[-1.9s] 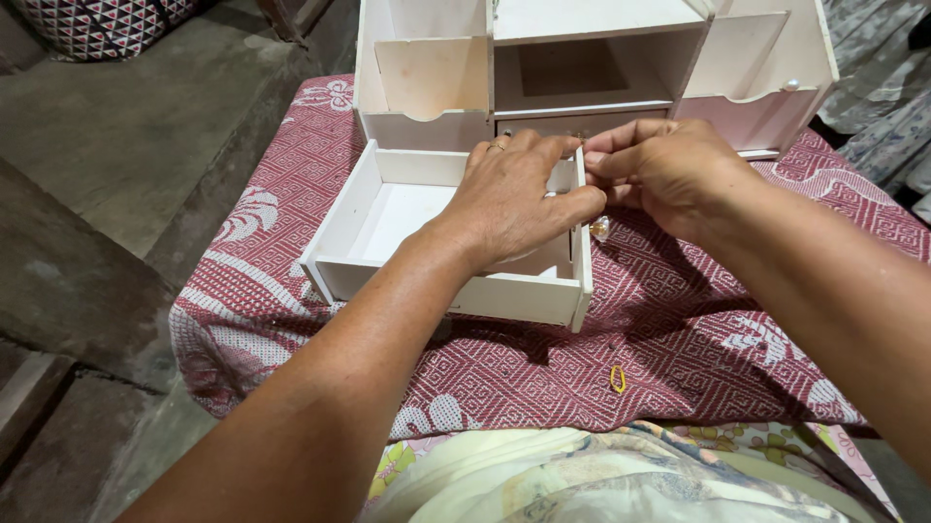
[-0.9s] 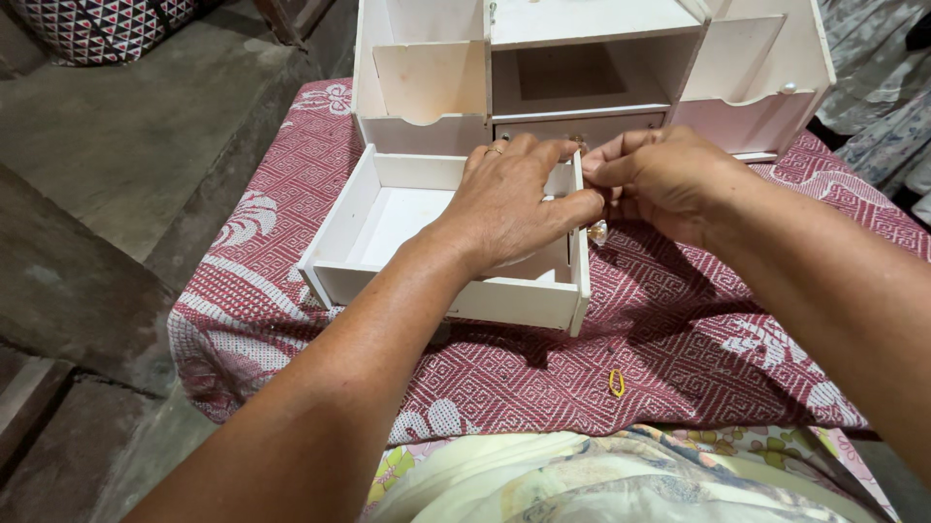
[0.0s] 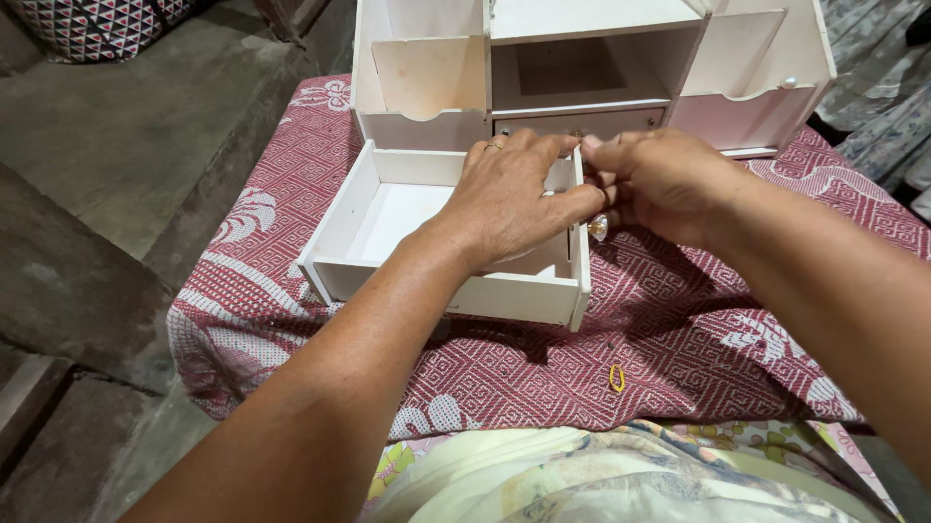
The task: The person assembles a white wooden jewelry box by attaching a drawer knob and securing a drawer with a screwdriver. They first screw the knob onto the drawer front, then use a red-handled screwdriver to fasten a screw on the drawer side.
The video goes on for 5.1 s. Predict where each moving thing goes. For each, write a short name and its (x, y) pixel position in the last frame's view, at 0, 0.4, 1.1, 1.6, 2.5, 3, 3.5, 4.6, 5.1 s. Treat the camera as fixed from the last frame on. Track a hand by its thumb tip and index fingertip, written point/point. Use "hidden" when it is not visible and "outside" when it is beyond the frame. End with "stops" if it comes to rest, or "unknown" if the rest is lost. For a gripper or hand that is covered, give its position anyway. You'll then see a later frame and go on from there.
right hand: (587, 143)/(588, 166) (583, 156)/(588, 159) (590, 163)/(586, 157) (592, 147)/(593, 154) (584, 150)/(585, 171) (593, 151)/(591, 162) (587, 145)/(584, 182) (592, 139)/(584, 165) (584, 147)/(581, 168)

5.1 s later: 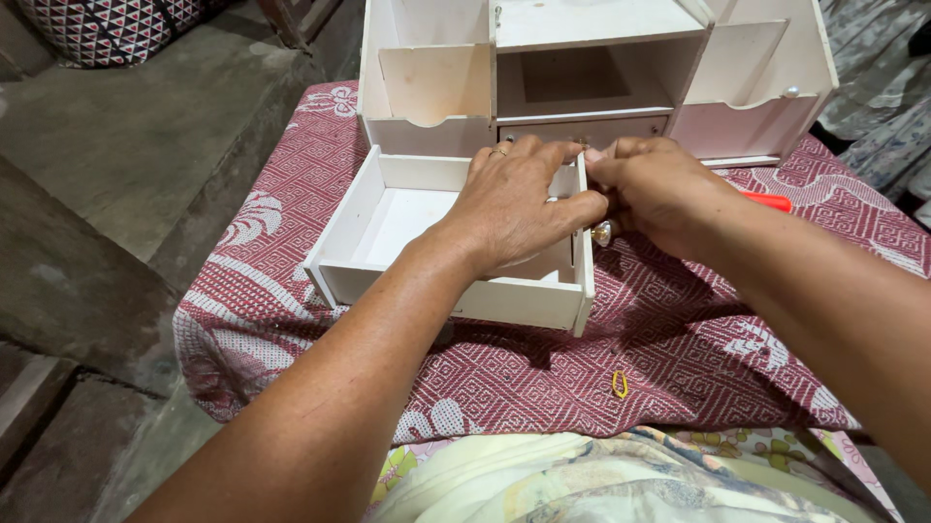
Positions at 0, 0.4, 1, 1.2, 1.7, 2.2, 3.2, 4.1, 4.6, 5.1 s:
left hand: (596, 214)/(573, 151) (596, 215)/(573, 147) (594, 214)/(574, 148) (598, 214)/(573, 150) (597, 216)/(573, 150) (595, 216)/(572, 150) (597, 212)/(570, 147) (592, 216)/(544, 191) stops
right hand: (589, 155)/(586, 176) (585, 154)/(585, 182) (584, 155)/(586, 175) (587, 162)/(589, 172) (586, 154)/(584, 184) (591, 156)/(586, 178) (593, 171)/(590, 168) (507, 1)/outside (507, 2)/outside (584, 54)/(571, 53)

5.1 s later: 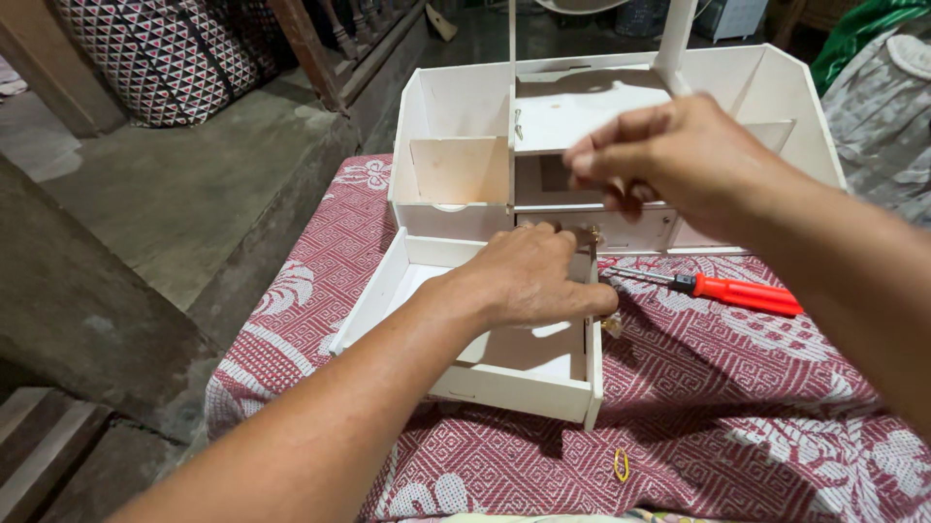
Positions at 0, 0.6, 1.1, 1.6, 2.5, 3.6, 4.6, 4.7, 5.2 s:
white wooden drawer with knob: (470, 323) (463, 316) (465, 299) (470, 283) (461, 234) (465, 239) (472, 218) stops
left hand: (605, 301)/(554, 265) (600, 289)/(575, 220) (594, 273)/(574, 207) (621, 367)/(597, 267) (634, 253)/(616, 198) (636, 202)/(608, 142) (568, 169)/(557, 190) (566, 168)/(553, 193) (579, 178)/(614, 144)
right hand: (587, 165)/(577, 162) (603, 268)/(602, 284) (599, 266)/(594, 283) (597, 259)/(595, 276) (632, 231)/(622, 242) (614, 232)/(596, 197) (601, 257)/(583, 164) (598, 258)/(598, 171) (599, 263)/(591, 188)

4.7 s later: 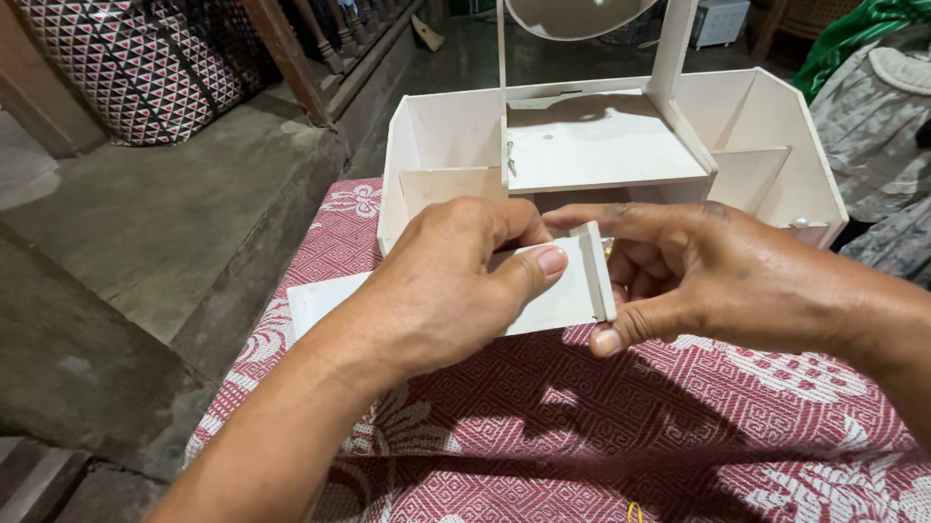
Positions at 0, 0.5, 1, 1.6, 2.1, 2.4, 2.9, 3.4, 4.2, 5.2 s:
white wooden drawer with knob: (454, 293) (455, 304) (439, 342) (453, 346) (455, 345) (444, 349) (437, 353) stops
red-handled screwdriver: hidden hidden hidden (719, 318) (693, 296) (640, 320) (637, 315) (719, 320) (723, 304) (744, 280)
left hand: (559, 257)/(544, 274) (574, 274)/(614, 231) (566, 314)/(587, 278) (591, 326)/(608, 282) (581, 323)/(607, 275) (585, 297)/(594, 243) (618, 323)/(572, 235) (623, 312)/(578, 227) (630, 317)/(585, 234) (618, 322)/(583, 235)
right hand: (595, 341)/(594, 228) (596, 352)/(586, 248) (631, 329)/(601, 239) (727, 339)/(736, 327) (681, 315)/(677, 335) (634, 336)/(615, 349) (642, 338)/(627, 356) (732, 317)/(712, 315) (732, 311)/(713, 297) (751, 292)/(738, 272)

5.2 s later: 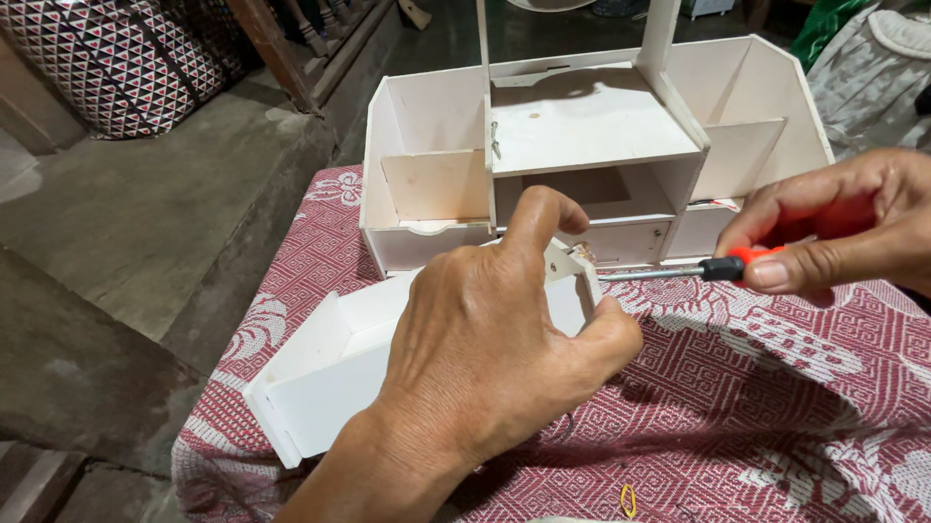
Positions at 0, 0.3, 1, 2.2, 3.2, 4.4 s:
white wooden drawer with knob: (422, 346) (422, 346) (419, 342) (412, 344) (460, 369) (492, 286)
red-handled screwdriver: (742, 264) (737, 267) (737, 264) (758, 237) (685, 303) (782, 172)
left hand: (610, 313)/(573, 223) (610, 314)/(572, 225) (606, 317)/(568, 228) (603, 313)/(565, 240) (593, 442)/(597, 373) (650, 190)/(591, 164)
right hand: (749, 277)/(736, 256) (737, 272)/(742, 265) (740, 281)/(738, 254) (737, 266)/(763, 277) (663, 302)/(679, 339) (873, 179)/(807, 161)

